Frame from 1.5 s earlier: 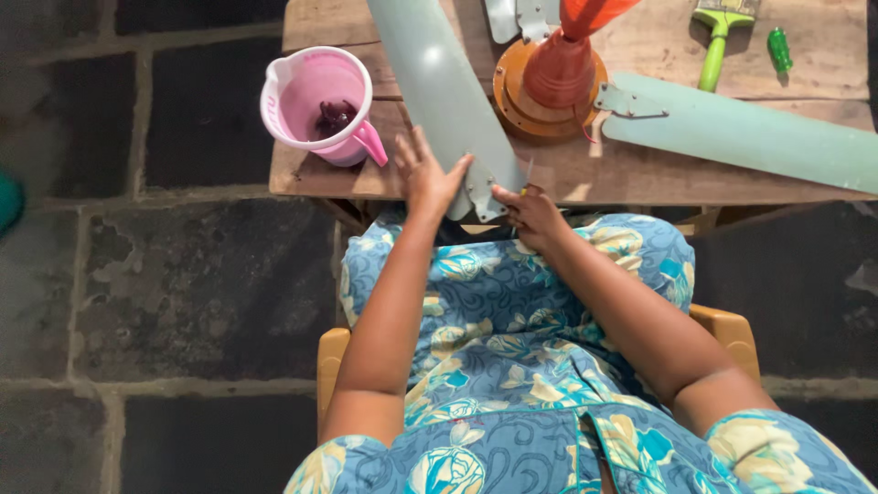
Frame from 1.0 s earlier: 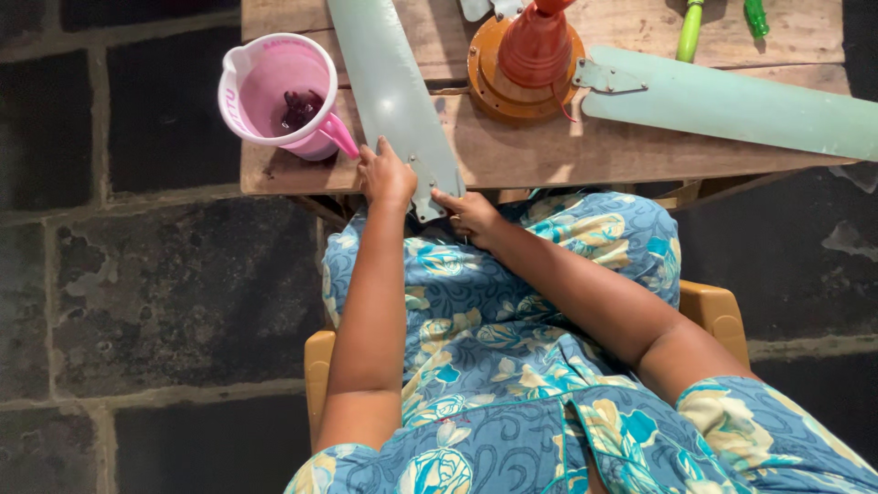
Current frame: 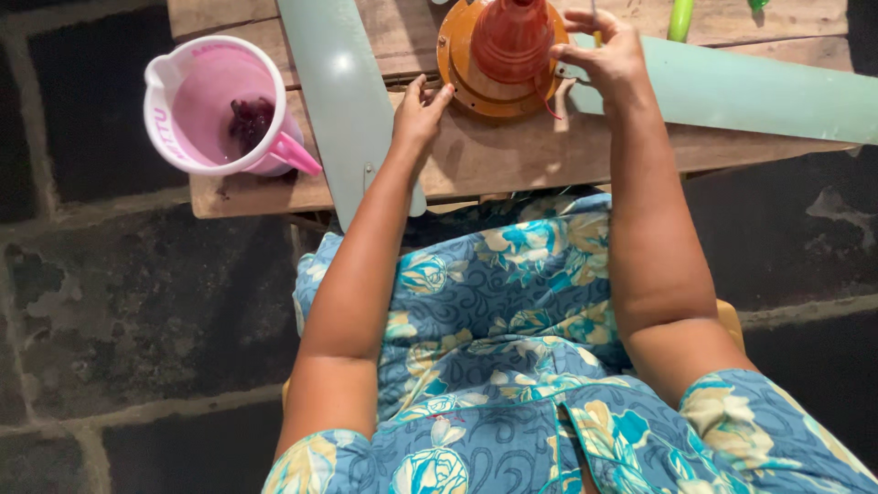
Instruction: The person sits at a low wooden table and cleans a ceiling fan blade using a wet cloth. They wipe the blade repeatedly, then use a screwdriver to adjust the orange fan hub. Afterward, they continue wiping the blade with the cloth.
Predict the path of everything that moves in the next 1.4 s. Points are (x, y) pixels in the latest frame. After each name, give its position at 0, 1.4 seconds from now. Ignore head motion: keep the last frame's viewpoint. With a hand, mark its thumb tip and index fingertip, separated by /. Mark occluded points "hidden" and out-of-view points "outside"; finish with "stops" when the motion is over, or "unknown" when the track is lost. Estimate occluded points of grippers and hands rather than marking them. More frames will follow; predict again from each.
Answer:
orange fan hub: (505, 52) (485, 86)
thin yellow screwdriver: (595, 25) (542, 40)
left hand: (450, 88)/(422, 75) (430, 121)/(433, 118)
right hand: (556, 52)/(569, 16) (493, 81)/(505, 28)

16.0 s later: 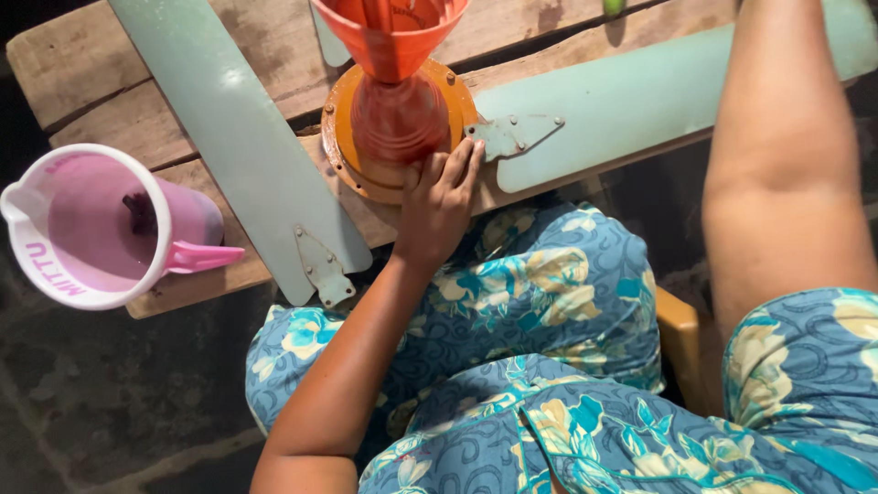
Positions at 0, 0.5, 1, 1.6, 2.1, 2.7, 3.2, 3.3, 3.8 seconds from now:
pale green fan blade: (672, 89) (672, 89) (672, 89) (655, 97) (678, 84) (639, 278) (366, 378) (308, 358) (262, 169)
orange fan hub: (399, 129) (401, 112) (384, 159) (382, 164) (382, 183) (384, 345) stops
thin yellow screwdriver: hidden hidden hidden hidden hidden (746, 397) outside (533, 422) (397, 201)
left hand: (460, 183)/(475, 141) (459, 176)/(477, 135) (458, 189)/(470, 149) (455, 195)/(468, 154) (453, 210)/(453, 179) (415, 314)/(472, 279) (380, 460)/(379, 389) (351, 422)/(352, 360) (336, 242)/(332, 220)

